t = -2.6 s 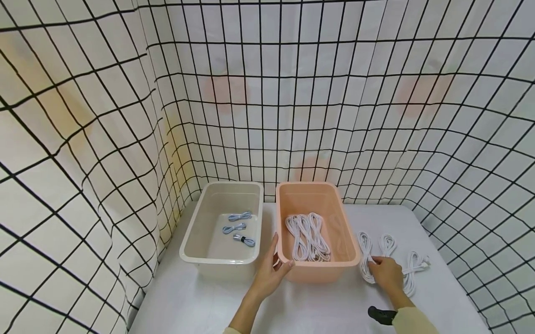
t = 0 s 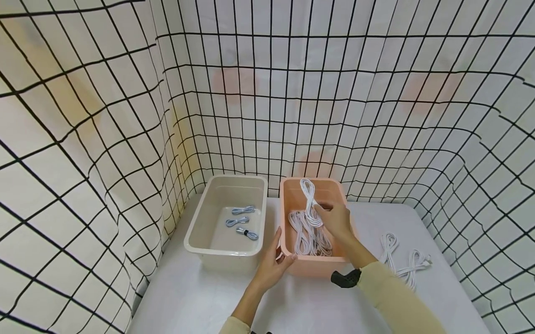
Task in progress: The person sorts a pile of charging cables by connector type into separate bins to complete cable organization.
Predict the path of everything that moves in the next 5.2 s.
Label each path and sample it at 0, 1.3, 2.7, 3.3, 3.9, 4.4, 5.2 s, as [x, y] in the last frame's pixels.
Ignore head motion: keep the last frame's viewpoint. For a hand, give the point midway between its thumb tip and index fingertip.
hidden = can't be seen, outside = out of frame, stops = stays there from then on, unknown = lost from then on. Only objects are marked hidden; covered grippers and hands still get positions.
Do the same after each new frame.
white coiled cable bundle: [310, 202] [294, 229] stops
right hand: [319, 204] [331, 210] [373, 222] [388, 236] [394, 248] [396, 265] [399, 261]

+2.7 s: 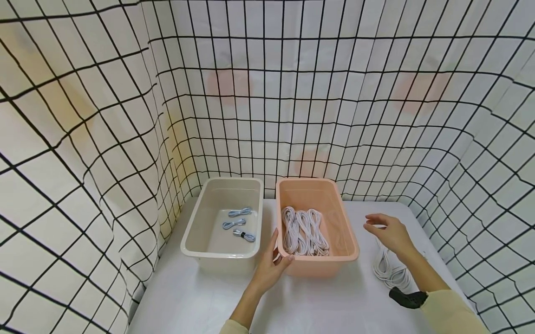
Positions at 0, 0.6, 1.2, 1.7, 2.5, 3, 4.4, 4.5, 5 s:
white coiled cable bundle: [383, 261] [383, 261] [383, 261] [383, 261] [382, 250] [379, 245] [386, 222] [384, 220] [370, 209]
right hand: [368, 220] [382, 233] [388, 245] [391, 261] [394, 257] [390, 249] [399, 226] [397, 224] [385, 211]

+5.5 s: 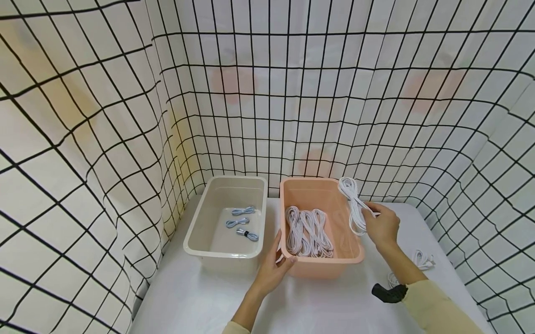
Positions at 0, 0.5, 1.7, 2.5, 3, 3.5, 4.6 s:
white coiled cable bundle: [354, 205] [314, 231] stops
white coiled cable bundle: [416, 266] [416, 266] [416, 266] [416, 266] [416, 266] [416, 266] [422, 279]
right hand: [368, 205] [360, 194] [374, 206] [403, 220] [417, 233] [424, 250] [419, 282]

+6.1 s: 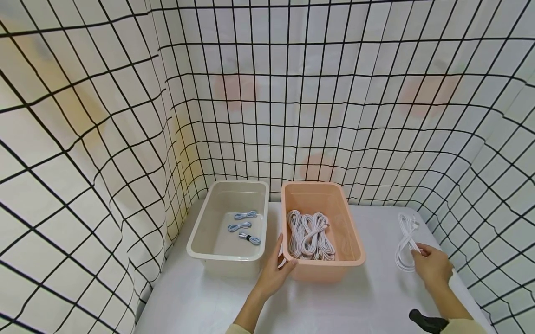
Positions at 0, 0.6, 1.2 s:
white coiled cable bundle: [407, 240] [383, 217] [357, 208]
right hand: [419, 246] [394, 221] [370, 209]

